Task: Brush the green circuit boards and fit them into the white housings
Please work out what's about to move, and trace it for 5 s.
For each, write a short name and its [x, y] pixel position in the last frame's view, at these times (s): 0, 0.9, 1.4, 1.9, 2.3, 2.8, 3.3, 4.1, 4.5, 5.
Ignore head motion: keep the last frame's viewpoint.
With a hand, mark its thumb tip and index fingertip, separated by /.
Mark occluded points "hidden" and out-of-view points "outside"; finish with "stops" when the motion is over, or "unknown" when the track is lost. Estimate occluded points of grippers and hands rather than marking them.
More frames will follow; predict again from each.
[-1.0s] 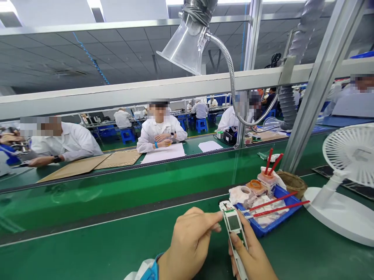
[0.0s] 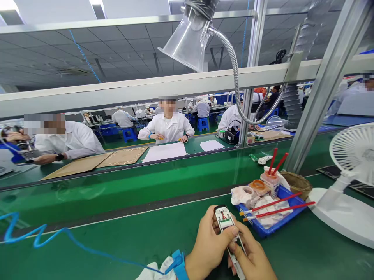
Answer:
white housing with green circuit board: [231, 240] [229, 242] [228, 239] [231, 247] [231, 239] [238, 232] [240, 232] [237, 238] stops
left hand: [238, 228]/[228, 218] [240, 233]/[226, 219] [236, 226]/[225, 217] [235, 226]/[222, 217] [234, 221]/[226, 215] [236, 222]/[230, 206] [233, 225]/[231, 212] [233, 239]/[225, 231] [233, 219]/[226, 202] [235, 223]/[229, 206]
right hand: [230, 236]/[225, 218] [231, 238]/[226, 221] [228, 235]/[224, 215] [227, 237]/[224, 218] [226, 234]/[222, 216] [230, 227]/[230, 207] [233, 237]/[231, 211] [233, 255]/[229, 222] [230, 238]/[225, 216] [229, 239]/[224, 224]

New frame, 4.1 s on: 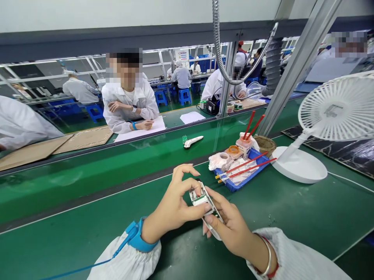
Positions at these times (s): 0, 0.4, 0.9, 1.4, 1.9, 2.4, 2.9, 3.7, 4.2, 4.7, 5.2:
white housing with green circuit board: [206, 208] [207, 207] [205, 208] [210, 202] [141, 159] [121, 160] [121, 160] hidden hidden hidden hidden
white housing with green circuit board: [193, 142] [193, 142] [193, 142] [193, 142] [193, 142] [193, 142] [135, 150] [120, 147] [164, 180] [170, 195] [166, 195]
red-handled brush: [248, 170] [248, 170] [248, 170] [248, 170] [246, 170] [252, 173] [253, 157] [276, 156] [273, 185] [256, 191] [237, 198]
left hand: [206, 204]/[198, 198] [207, 185]/[202, 171] [209, 189]/[204, 175] [211, 185]/[212, 185] [145, 151]/[141, 150] [147, 147]/[143, 148] [151, 154]/[148, 157] [136, 150]/[135, 151] [169, 172]/[169, 170] [174, 183]/[174, 180] [173, 182]/[173, 180]
right hand: [206, 216]/[203, 189] [204, 202]/[201, 183] [203, 203]/[200, 190] [204, 193]/[206, 179] [244, 167]/[243, 168] [243, 167]/[249, 176] [240, 164]/[250, 162] [242, 168]/[247, 163] [267, 176]/[267, 179] unknown

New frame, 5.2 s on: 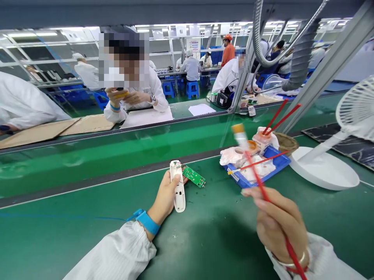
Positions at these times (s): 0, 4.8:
red-handled brush: [267, 198] [329, 149]
left hand: [182, 174]/[181, 171] [164, 165]/[160, 148]
right hand: [266, 214]/[260, 202] [361, 147]/[337, 154]

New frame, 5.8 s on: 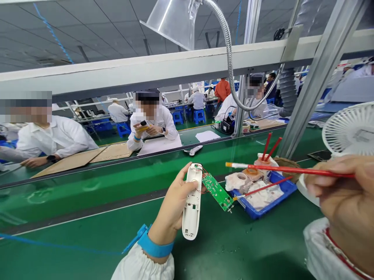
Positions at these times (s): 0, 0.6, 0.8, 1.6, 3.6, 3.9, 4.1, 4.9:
white housing with green circuit board: [192, 201] [194, 202] [194, 203] [148, 187] [155, 164] [155, 164] [155, 164] [143, 174]
white housing shell: [195, 150] [195, 150] [195, 150] [195, 150] hidden [145, 162] [142, 160] hidden
red-handled brush: [298, 171] [290, 180] [297, 179] [302, 154] hidden hidden hidden [280, 189]
left hand: [202, 182]/[194, 162] [202, 183]/[194, 164] [202, 183]/[195, 163] [151, 169]/[147, 155] unknown
right hand: [344, 172]/[329, 176] [282, 169]/[271, 178] [290, 168]/[277, 176] [288, 149]/[285, 157] unknown

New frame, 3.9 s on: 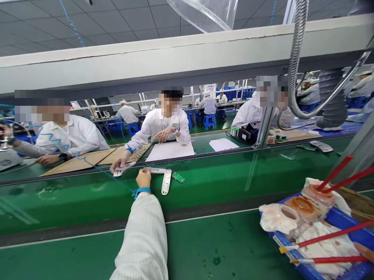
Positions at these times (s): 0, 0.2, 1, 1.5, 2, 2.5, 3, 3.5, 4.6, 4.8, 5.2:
white housing with green circuit board: [167, 182] [167, 182] [152, 195] [162, 223] [182, 247] [183, 256] [183, 257] [185, 257] outside [226, 273] [234, 271]
red-handled brush: hidden hidden outside outside [348, 201] [306, 199] outside outside outside hidden hidden
left hand: [150, 167]/[148, 168] [148, 164]/[146, 165] [156, 180]/[156, 170] [161, 191]/[167, 178] [177, 204]/[179, 188] [180, 209]/[182, 191] [182, 209]/[185, 191] [184, 209]/[187, 195] [220, 224]/[220, 214] [227, 224]/[224, 216] [233, 229]/[233, 220]

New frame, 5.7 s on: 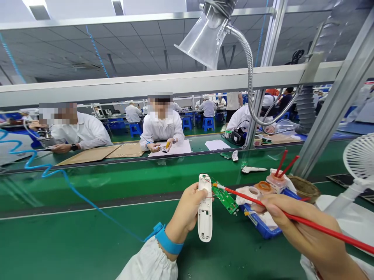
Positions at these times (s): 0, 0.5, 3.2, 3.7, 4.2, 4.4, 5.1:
white housing with green circuit board: [205, 208] [204, 208] [170, 168] stops
white housing with green circuit board: [254, 170] [254, 170] [198, 170] [217, 167] [230, 169] stops
red-handled brush: [289, 215] [288, 212] hidden [325, 191] [316, 197] [318, 195] [332, 183]
left hand: [210, 191]/[210, 190] [209, 190]/[210, 190] [192, 165]/[190, 165] [211, 159]/[204, 152] [221, 166]/[212, 154] stops

